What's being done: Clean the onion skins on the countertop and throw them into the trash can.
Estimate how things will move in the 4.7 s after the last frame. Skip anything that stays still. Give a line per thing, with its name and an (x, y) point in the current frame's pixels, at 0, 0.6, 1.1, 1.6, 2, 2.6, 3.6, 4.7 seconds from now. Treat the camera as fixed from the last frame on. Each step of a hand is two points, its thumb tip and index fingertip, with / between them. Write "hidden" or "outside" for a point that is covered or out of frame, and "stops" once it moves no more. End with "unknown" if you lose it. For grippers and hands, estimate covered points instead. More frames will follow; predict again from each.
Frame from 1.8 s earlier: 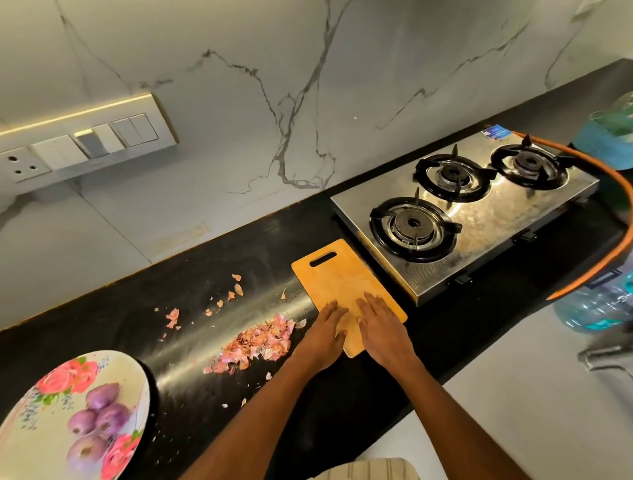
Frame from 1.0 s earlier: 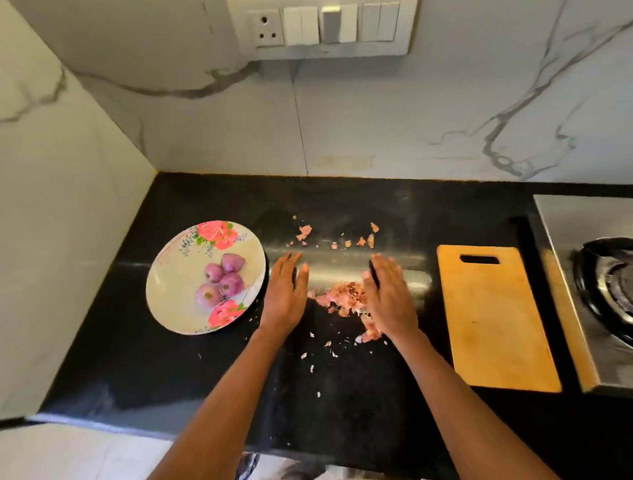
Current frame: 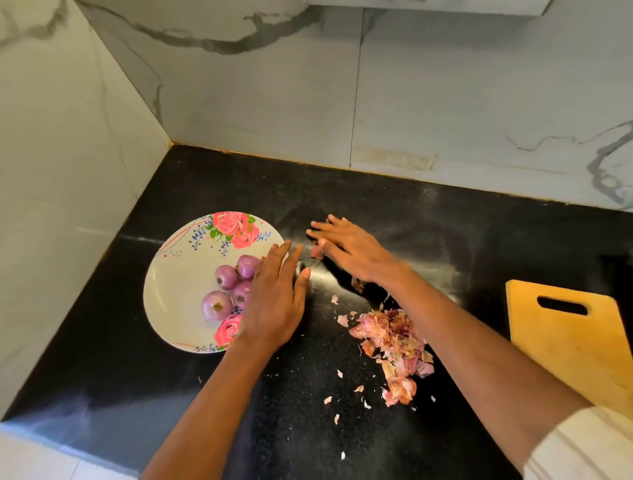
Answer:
pile of onion skins: (394, 348) (394, 348) (370, 365) (367, 376) (349, 376) (330, 365) (290, 367) (195, 463)
left hand: (304, 269)/(297, 243) (309, 330)/(307, 304) (291, 341)/(292, 319) (291, 374)/(288, 341) (329, 365)/(335, 340) (276, 391)/(282, 357) (193, 389)/(196, 355) outside
right hand: (318, 240)/(310, 231) (421, 276)/(401, 267) (387, 298)/(370, 283) (370, 334)/(352, 319) (353, 356)/(344, 332) (306, 410)/(305, 352) (220, 338)/(237, 322) (157, 462)/(172, 461)

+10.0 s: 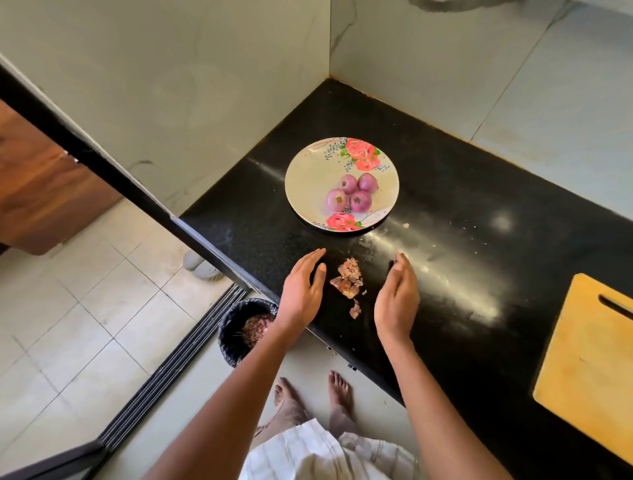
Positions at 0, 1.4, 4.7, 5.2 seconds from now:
left hand: (321, 264)/(321, 249) (243, 282)/(247, 269) unknown
right hand: (399, 266)/(398, 253) (267, 249)/(267, 238) unknown

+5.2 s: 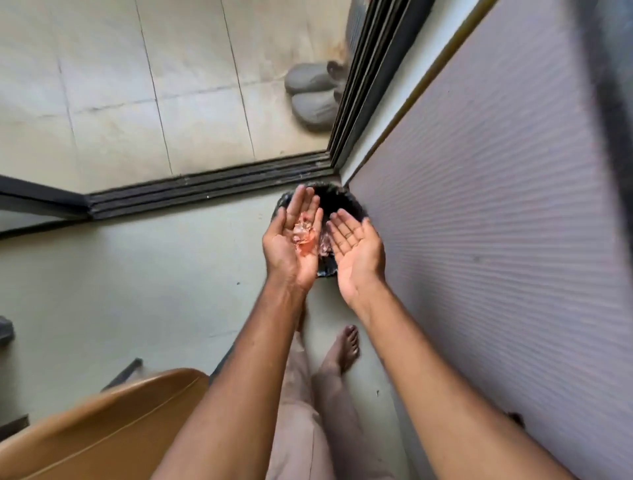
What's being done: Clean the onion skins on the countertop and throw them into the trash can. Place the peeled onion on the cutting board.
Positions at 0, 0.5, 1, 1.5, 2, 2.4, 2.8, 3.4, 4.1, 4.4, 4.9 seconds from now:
right hand: (362, 225)/(336, 219) (328, 230)/(328, 229) (335, 210)/(331, 220) (314, 230)/(323, 195) (331, 86)/(359, 30) unknown

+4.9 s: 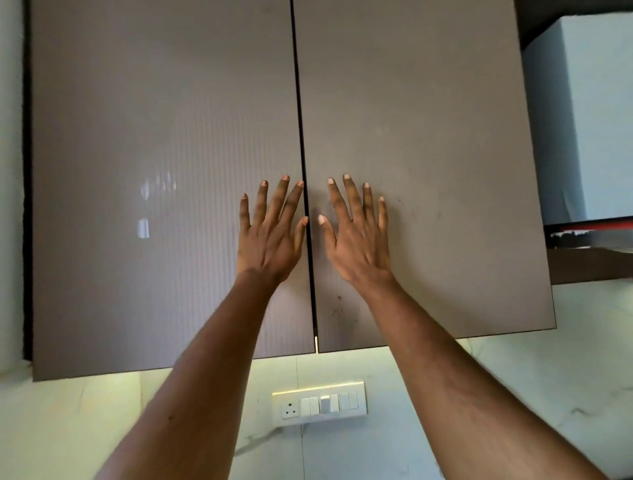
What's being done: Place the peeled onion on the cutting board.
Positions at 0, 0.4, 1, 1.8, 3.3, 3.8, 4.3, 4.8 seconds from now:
left hand: (301, 217)/(292, 182) (332, 354)/(331, 339) outside outside outside outside outside outside
right hand: (323, 215)/(336, 180) (365, 326)/(367, 316) outside outside outside outside outside outside

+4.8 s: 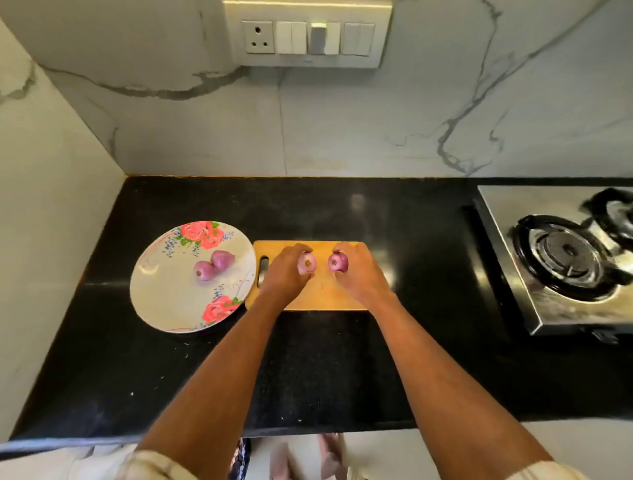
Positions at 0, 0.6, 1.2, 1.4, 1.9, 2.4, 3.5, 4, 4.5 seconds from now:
small peeled onion: (204, 270) (204, 270) (204, 270) (204, 269) (247, 257) (305, 284) (314, 282) stops
pink-purple peeled onion: (223, 259) (223, 259) (223, 259) (222, 263) (266, 238) (333, 286) (335, 282) stops
left hand: (312, 275)/(309, 251) (315, 274)/(307, 244) (204, 279)/(189, 254) (209, 287)/(198, 263) (258, 263)/(243, 253) (311, 291)/(302, 276) (312, 295)/(301, 272) (310, 302)/(305, 281) (309, 306)/(303, 282)
right hand: (335, 270)/(332, 252) (328, 272)/(329, 245) (227, 274)/(212, 246) (227, 277)/(211, 253) (261, 253)/(260, 227) (330, 293)/(332, 274) (327, 292)/(337, 267) (349, 300)/(337, 271) (332, 293)/(331, 275)

